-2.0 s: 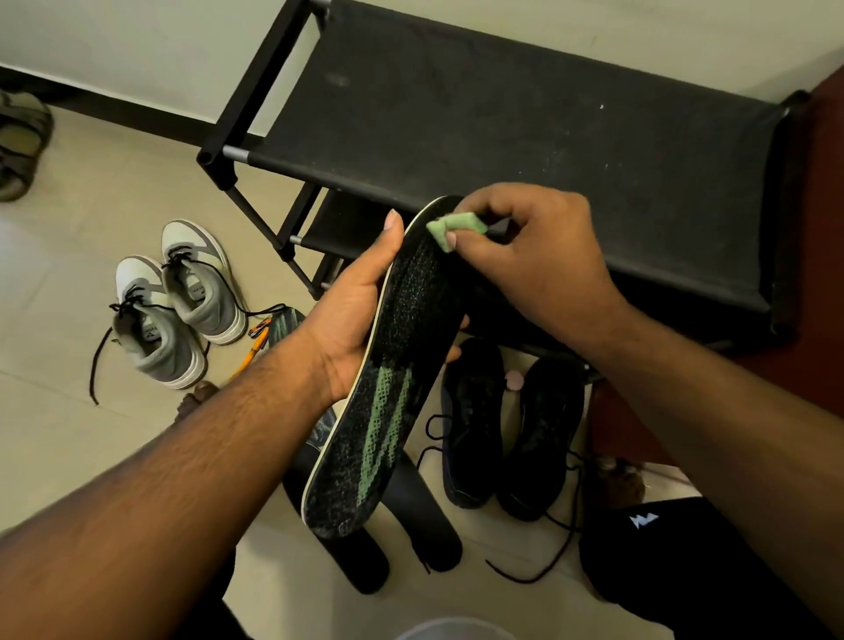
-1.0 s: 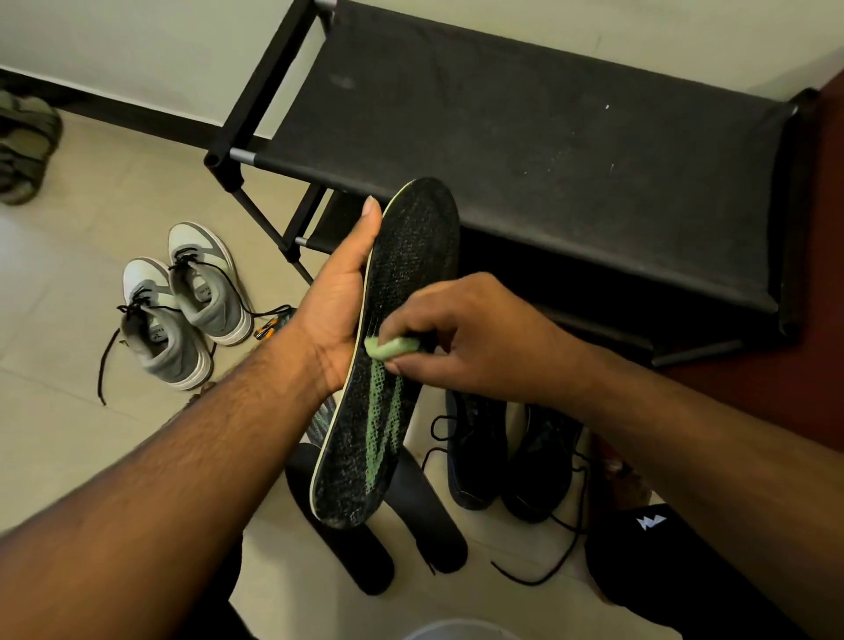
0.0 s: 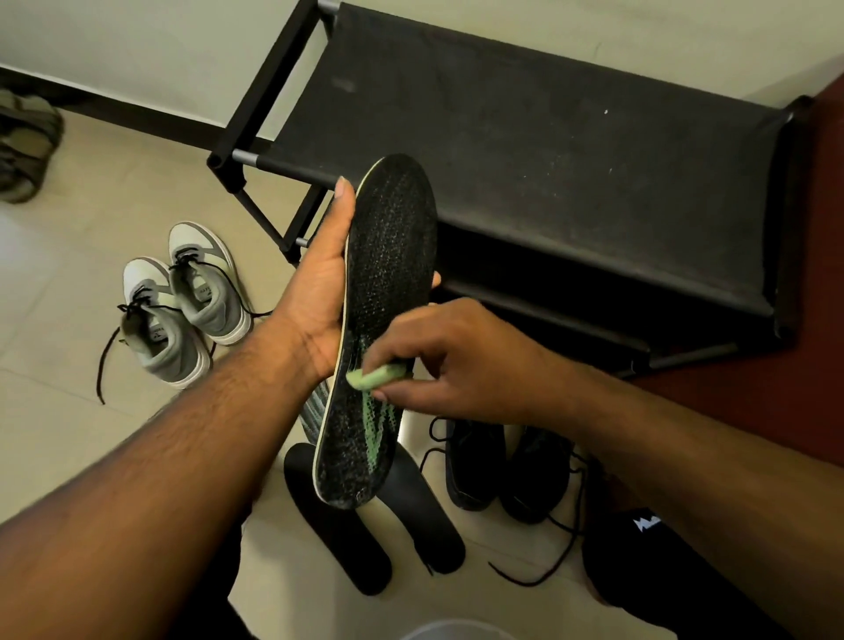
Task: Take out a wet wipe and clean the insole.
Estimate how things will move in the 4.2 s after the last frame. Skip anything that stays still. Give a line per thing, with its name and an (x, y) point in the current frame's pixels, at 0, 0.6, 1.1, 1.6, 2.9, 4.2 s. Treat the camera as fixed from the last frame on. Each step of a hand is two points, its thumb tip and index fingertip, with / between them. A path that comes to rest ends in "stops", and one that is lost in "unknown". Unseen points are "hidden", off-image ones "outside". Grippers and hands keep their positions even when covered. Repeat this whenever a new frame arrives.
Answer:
black insole with pale edge: (378, 330) (322, 271) (355, 270) (372, 276) (396, 275) (378, 276)
small green wet wipe: (374, 376) (421, 298) (431, 281) (436, 270) (404, 300) (432, 305)
left hand: (350, 185)/(430, 233) (202, 150)/(330, 161) (263, 158)/(382, 177) (285, 179)/(409, 207) (322, 190)/(435, 225) (295, 183)/(411, 208)
right hand: (376, 382)/(365, 363) (412, 304)/(406, 291) (423, 284)/(423, 275) (428, 274)/(429, 265) (400, 305)/(396, 288) (431, 314)/(417, 305)

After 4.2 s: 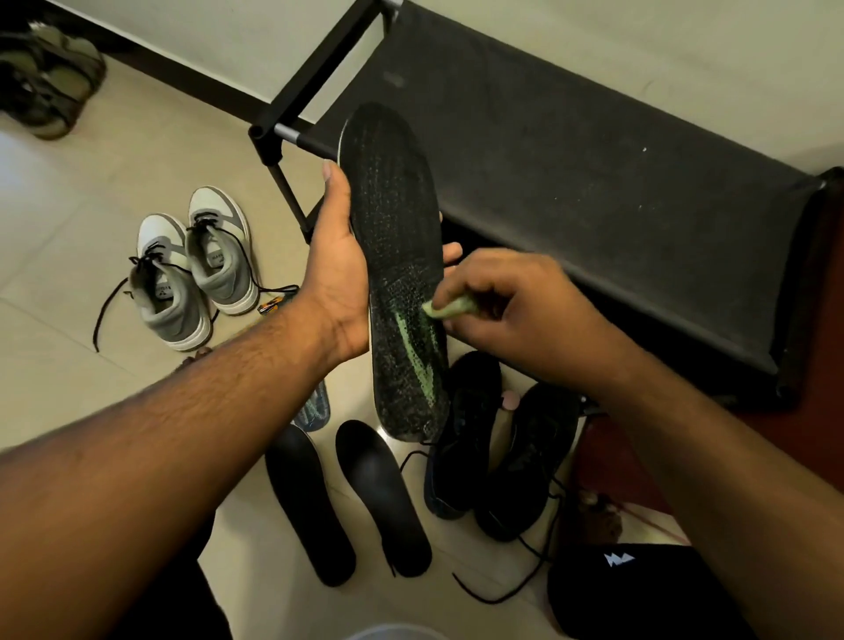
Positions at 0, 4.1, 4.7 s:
small green wet wipe: (448, 307) (460, 269) (407, 309)
left hand: (336, 166)/(444, 210) (314, 163)/(418, 193) (371, 189)/(464, 242)
right hand: (446, 316)/(435, 305) (452, 277)/(457, 253) (406, 313)/(394, 295)

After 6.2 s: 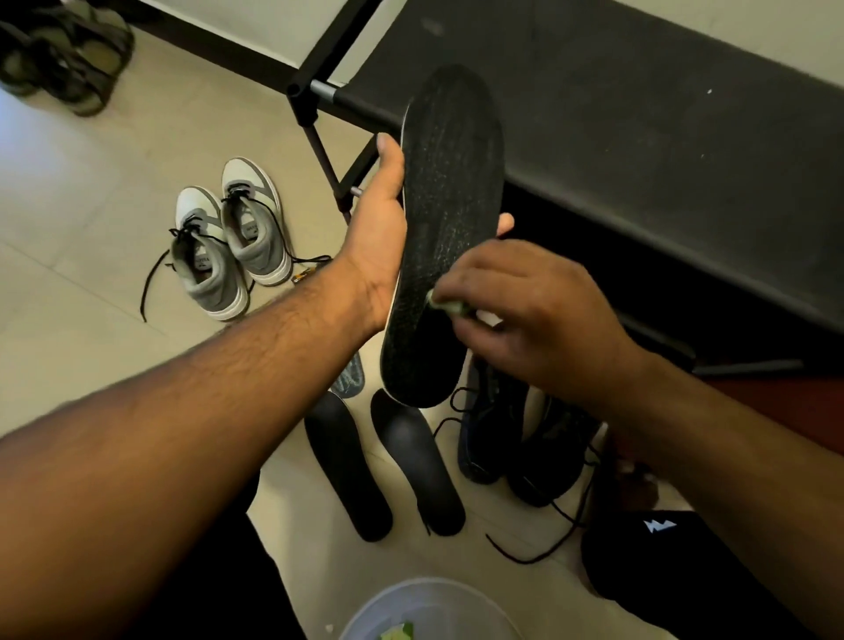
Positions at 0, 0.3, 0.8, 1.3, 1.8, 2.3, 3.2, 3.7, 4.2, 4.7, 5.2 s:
black insole with pale edge: (440, 236) (461, 258) (469, 275) (447, 246) (470, 274) (470, 258) (426, 213) (443, 224) (408, 197) (423, 214) (457, 240)
small green wet wipe: (446, 303) (498, 237) (548, 205) (425, 329) (486, 254) (585, 179) (474, 275) (490, 251) (447, 335) (437, 362) (451, 323)
left hand: (391, 139)/(491, 190) (436, 153)/(527, 217) (458, 166)/(531, 231) (403, 145)/(498, 199) (449, 174)/(538, 230) (434, 152)/(525, 205) (356, 118)/(459, 149) (378, 132)/(479, 172) (335, 114)/(428, 142) (358, 130)/(449, 157) (396, 150)/(496, 191)
right hand: (451, 305)/(434, 288) (503, 242)/(491, 228) (555, 204)/(541, 192) (431, 323)/(418, 306) (486, 251)/(476, 237) (582, 182)/(571, 172) (477, 274)/(471, 271) (490, 245)/(484, 248) (456, 331)/(444, 330) (445, 357)/(434, 351) (453, 318)/(445, 310)

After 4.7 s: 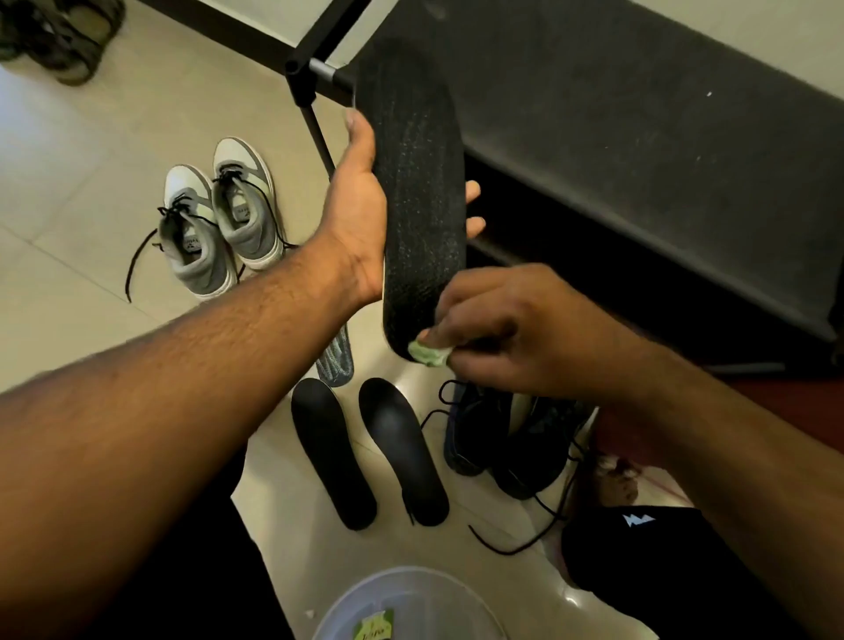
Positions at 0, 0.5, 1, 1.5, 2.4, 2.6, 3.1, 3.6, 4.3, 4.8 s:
black insole with pale edge: (419, 203) (452, 230) (454, 229) (446, 231) (435, 228) (449, 238) (440, 230) (446, 243) (424, 222) (475, 275)
small green wet wipe: (429, 351) (444, 313) (438, 302) (443, 286) (454, 319) (461, 293) (454, 315) (469, 286) (418, 346) (512, 213)
left hand: (357, 113)/(448, 146) (395, 136)/(494, 183) (400, 139)/(508, 197) (386, 133)/(496, 197) (381, 130)/(484, 181) (408, 138)/(512, 208) (395, 132)/(500, 190) (406, 144)/(515, 210) (370, 128)/(477, 177) (453, 170)/(538, 239)
right hand: (436, 346)/(425, 341) (447, 307)/(439, 300) (443, 302)/(436, 288) (453, 288)/(445, 272) (459, 312)/(453, 310) (469, 291)/(455, 286) (454, 309)/(466, 313) (474, 284)/(482, 293) (431, 336)/(439, 338) (520, 211)/(520, 218)

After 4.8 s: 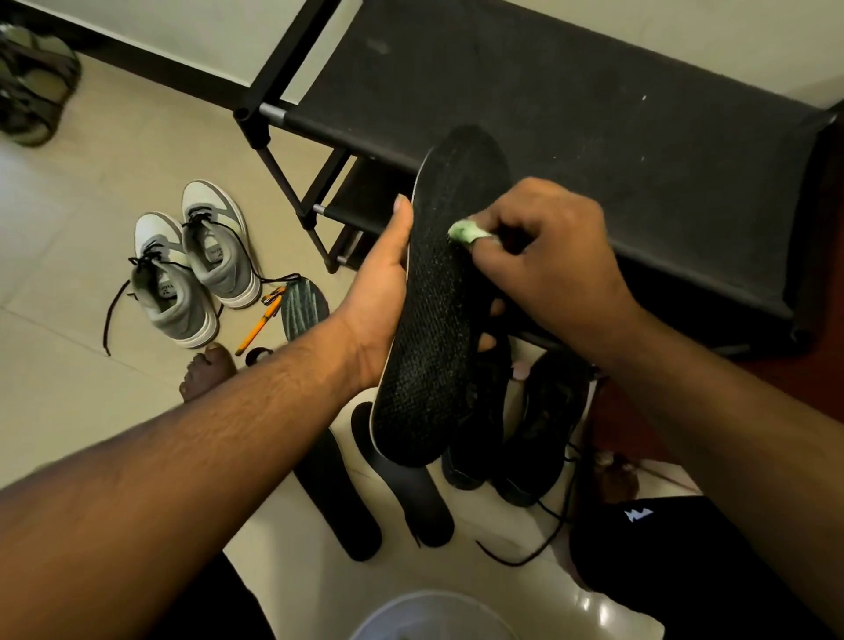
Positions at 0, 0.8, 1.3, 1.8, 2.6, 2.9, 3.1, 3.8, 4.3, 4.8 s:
black insole with pale edge: (440, 296) (410, 269) (414, 268) (424, 272) (402, 284) (407, 303) (404, 300) (414, 318) (360, 216) (322, 178)
small green wet wipe: (467, 232) (388, 353) (415, 320) (463, 234) (471, 282) (553, 169) (447, 281) (504, 175) (482, 204) (431, 278)
left hand: (406, 198)/(496, 254) (367, 177)/(463, 227) (380, 174)/(476, 230) (385, 174)/(486, 231) (406, 167)/(472, 213) (423, 188)/(491, 279) (419, 184)/(490, 272) (442, 207)/(492, 300) (289, 119)/(420, 162) (239, 148)/(391, 157)
right hand: (475, 230)/(476, 237) (395, 353)/(393, 339) (425, 325)/(423, 310) (464, 232)/(471, 228) (479, 284)/(485, 280) (559, 171)/(569, 177) (449, 277)/(463, 272) (501, 183)/(525, 175) (476, 216)/(496, 205) (423, 283)/(440, 274)

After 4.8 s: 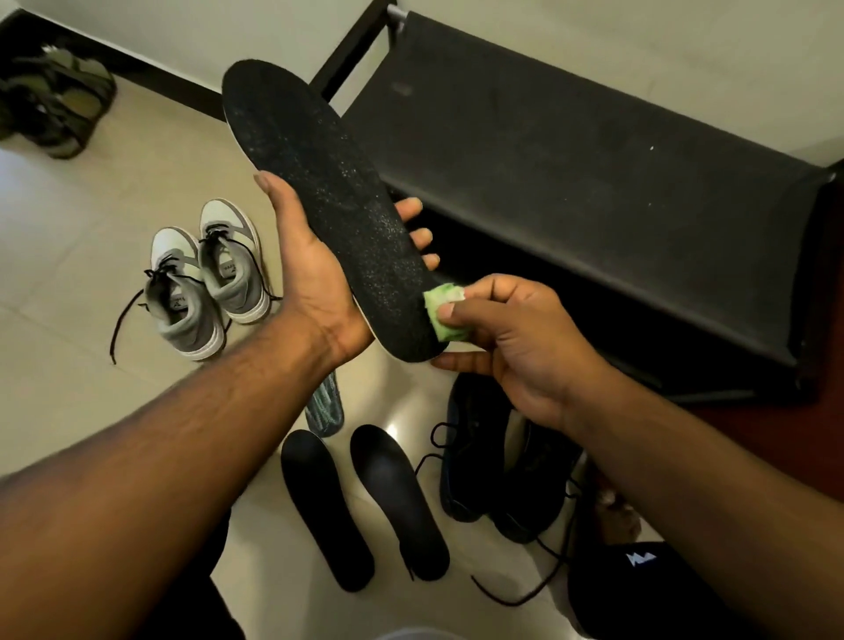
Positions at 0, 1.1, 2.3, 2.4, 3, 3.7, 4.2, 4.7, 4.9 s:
black insole with pale edge: (346, 210) (334, 205) (358, 206) (354, 205) (357, 212) (367, 214) (378, 231) (408, 235) (383, 222)
small green wet wipe: (444, 310) (405, 334) (446, 299) (445, 296) (467, 277) (431, 293) (407, 356) (464, 263) (408, 323)
left hand: (270, 179)/(412, 193) (270, 186)/(400, 195) (297, 202)/(417, 206) (291, 201)/(417, 205) (297, 194)/(433, 211) (309, 189)/(442, 217) (314, 188)/(457, 224) (350, 200)/(475, 227) (335, 209)/(458, 234)
right hand: (436, 314)/(454, 307) (397, 346)/(411, 344) (442, 313)/(447, 319) (443, 307)/(444, 306) (464, 285)/(471, 286) (430, 314)/(431, 302) (422, 352)/(421, 357) (479, 273)/(483, 282) (421, 331)/(426, 342)

